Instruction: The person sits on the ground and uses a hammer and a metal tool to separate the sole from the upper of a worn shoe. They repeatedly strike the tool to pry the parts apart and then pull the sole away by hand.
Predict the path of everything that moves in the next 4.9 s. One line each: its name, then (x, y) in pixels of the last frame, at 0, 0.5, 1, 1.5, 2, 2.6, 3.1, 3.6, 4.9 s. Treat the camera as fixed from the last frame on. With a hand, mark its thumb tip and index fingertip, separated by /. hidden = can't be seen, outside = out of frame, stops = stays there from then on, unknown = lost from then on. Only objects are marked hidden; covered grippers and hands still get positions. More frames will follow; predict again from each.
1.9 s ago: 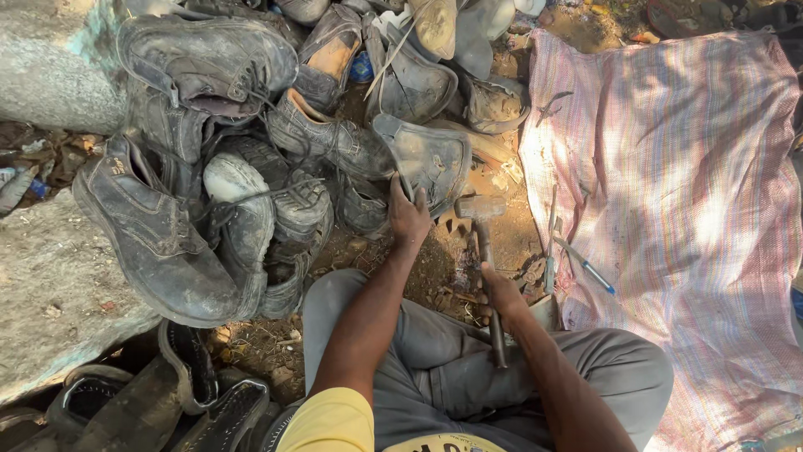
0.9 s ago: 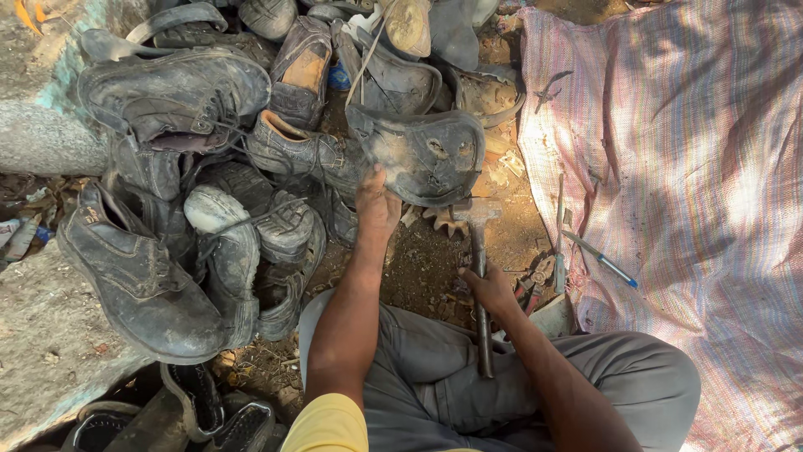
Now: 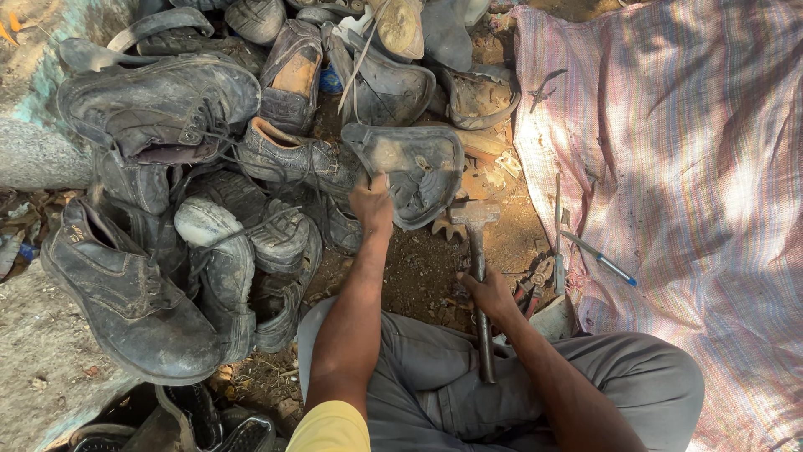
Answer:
worn grey shoe toe section with sole: (409, 171) (411, 190) (412, 193) (395, 185) (409, 197) (410, 198) (416, 196) (414, 197) (418, 191)
metal-handled hammer: (479, 276) (485, 284) (485, 288) (488, 286) (489, 286) (515, 259) (477, 250) (729, 244) (517, 270)
left hand: (381, 170)/(385, 178) (374, 164)/(373, 170) (418, 229)/(417, 231) (368, 197)/(362, 199) (385, 204)/(370, 199) (384, 189)/(365, 186) (391, 191)/(370, 184) stops
right hand: (459, 276)/(468, 284) (472, 279)/(480, 294) (465, 279)/(476, 290) (466, 277)/(478, 287) (473, 274)/(482, 284) (504, 271)/(502, 290) (486, 247)/(498, 254) (638, 232)/(637, 215) (517, 264)/(519, 291)

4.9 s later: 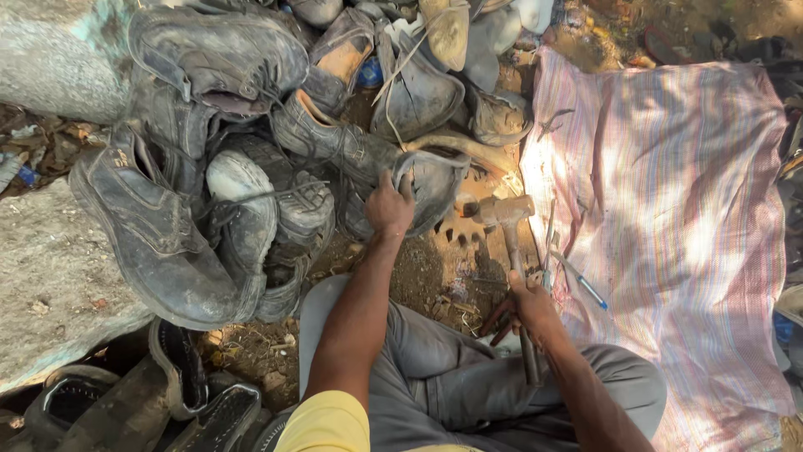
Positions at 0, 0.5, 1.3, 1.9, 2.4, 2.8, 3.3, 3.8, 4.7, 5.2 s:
worn grey shoe toe section with sole: (429, 186) (427, 185) (427, 181) (425, 190) (445, 236) (453, 240) (436, 227) (454, 228) (452, 242) (478, 225)
metal-handled hammer: (516, 270) (696, 269) (646, 269) (500, 277) (521, 305) stops
left hand: (406, 177)/(386, 172) (402, 177)/(385, 174) (403, 172)/(385, 173) (398, 177)/(389, 183) (416, 209)/(405, 206) (428, 209)/(413, 201) (403, 200)/(385, 209) (427, 200)/(410, 186) (444, 248)/(423, 265) (469, 229)/(447, 243)
right hand: (513, 266)/(511, 292) (600, 265)/(587, 248) (564, 260)/(567, 247) (494, 273)/(494, 295) (451, 291)/(446, 267) (446, 290)/(442, 281) (462, 263)/(466, 260) (480, 259)/(489, 259) (456, 275)/(462, 246) (458, 268)/(473, 257)

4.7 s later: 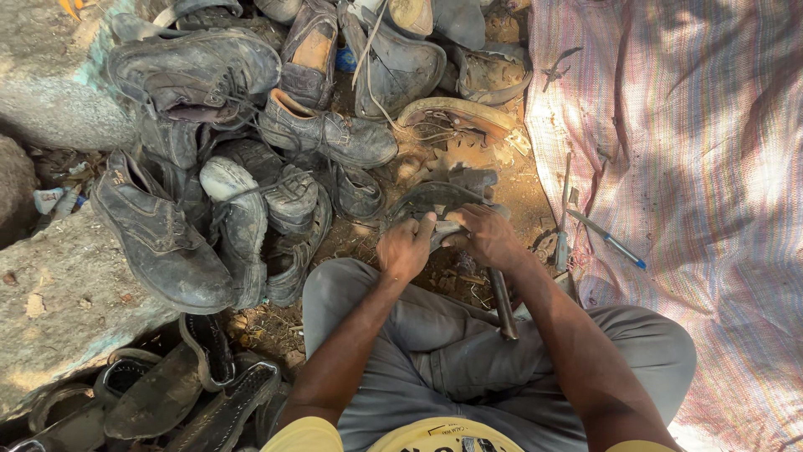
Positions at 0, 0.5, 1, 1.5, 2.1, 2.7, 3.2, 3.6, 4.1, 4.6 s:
worn grey shoe toe section with sole: (442, 213) (452, 191) (450, 192) (454, 201) (454, 202) (449, 188) (440, 206) (439, 210) (442, 205) (442, 201)
left hand: (435, 220)/(419, 239) (434, 195)/(417, 212) (406, 207)/(390, 211) (413, 207)/(395, 178) (412, 211)/(403, 176) (410, 195)/(396, 171) (410, 200)/(401, 174) (395, 195)/(389, 173) (404, 192)/(390, 178) (415, 194)/(401, 187)
right hand: (446, 244)/(451, 216) (445, 237)/(458, 224) (448, 248)/(447, 240) (445, 255)/(446, 250) (484, 203)/(490, 211) (482, 200)/(485, 207) (473, 220)/(482, 209) (471, 221)/(479, 217) (475, 216)/(481, 210) (472, 221)/(480, 211)

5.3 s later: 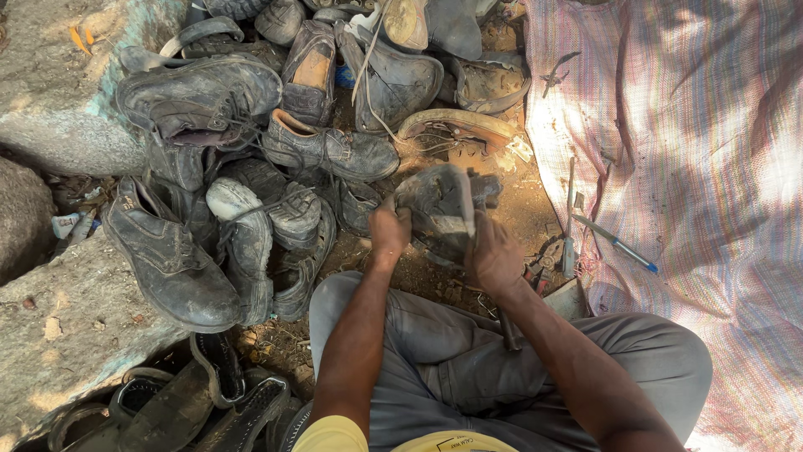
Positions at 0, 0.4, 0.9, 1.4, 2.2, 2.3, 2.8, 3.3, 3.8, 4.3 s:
worn grey shoe toe section with sole: (435, 211) (446, 203) (417, 189) (439, 204) (443, 213) (441, 213) (442, 214) (453, 233) (469, 245) (461, 242)
long screwdriver with greenish handle: (570, 217) (570, 217) (575, 209) (512, 235) (479, 229) (470, 230) (464, 207) (461, 161) (486, 164) (460, 173)
left hand: (404, 207)/(401, 200) (392, 197)/(391, 189) (372, 180)/(364, 172) (391, 177)/(385, 169) (401, 181)/(396, 174) (400, 180)/(396, 173) (403, 180)/(399, 172) (430, 202)/(427, 189) (449, 211)/(452, 201) (451, 204)/(445, 179)
right hand: (474, 229)/(480, 210) (480, 220)/(484, 212) (560, 228)/(581, 226) (530, 252)/(536, 233) (509, 255)/(489, 224) (504, 252)/(484, 221) (507, 232)/(484, 201) (505, 143)/(522, 138) (514, 143)/(516, 138) (486, 156)/(493, 150)

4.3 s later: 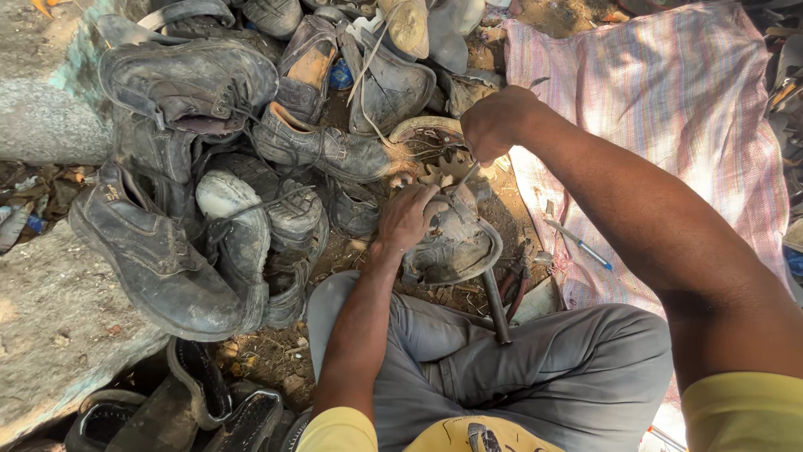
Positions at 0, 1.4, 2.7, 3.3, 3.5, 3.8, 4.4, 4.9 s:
worn grey shoe toe section with sole: (452, 242) (435, 241) (430, 175) (431, 165) (416, 171) (395, 176) (391, 166) (421, 167)
long screwdriver with greenish handle: (470, 173) (454, 186) (541, 211) (462, 133) (459, 160) (455, 195) (448, 248) (454, 278)
left hand: (444, 205)/(436, 180) (440, 202)/(419, 199) (428, 172)/(403, 172) (430, 137)/(414, 147) (398, 123)/(386, 141) (357, 123)/(350, 145) (352, 125)/(341, 145) (388, 152)/(372, 155)
right hand: (489, 158)/(495, 153) (473, 186)/(477, 184) (562, 234)/(549, 210) (460, 110)/(459, 111) (444, 119)/(444, 118) (458, 185)/(468, 177) (453, 279)/(461, 264) (401, 196)/(408, 169)

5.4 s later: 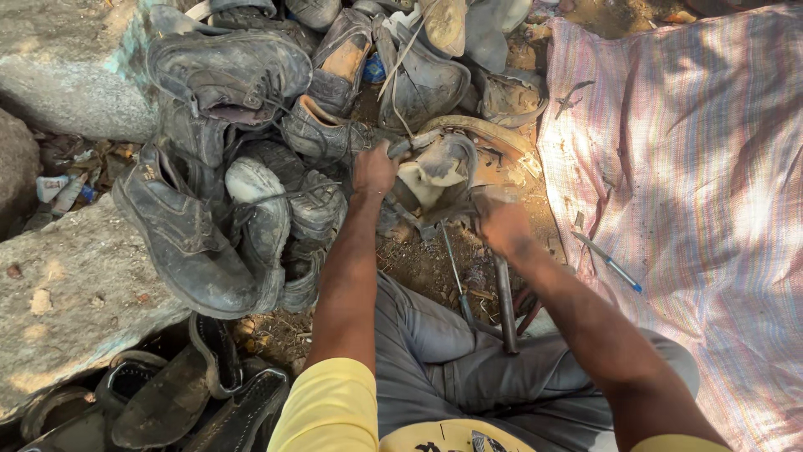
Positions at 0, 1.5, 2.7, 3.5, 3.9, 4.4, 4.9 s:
worn grey shoe toe section with sole: (435, 176) (447, 190) (444, 201) (442, 205) (432, 193) (430, 211) (415, 211)
long screwdriver with greenish handle: (457, 279) (457, 279) (457, 279) (457, 279) (457, 279) (458, 252) (467, 287)
left hand: (404, 156)/(387, 144) (423, 184)/(404, 176) (432, 155)/(424, 150) (435, 142)/(423, 141) (418, 121)/(407, 131) (414, 126)/(400, 137) (383, 158)/(371, 171)
right hand: (473, 210)/(478, 208) (446, 216)/(448, 177) (425, 219)/(417, 216) (419, 233)/(418, 227) (419, 226)/(418, 224) (465, 268)/(462, 257) (429, 218)/(433, 194)

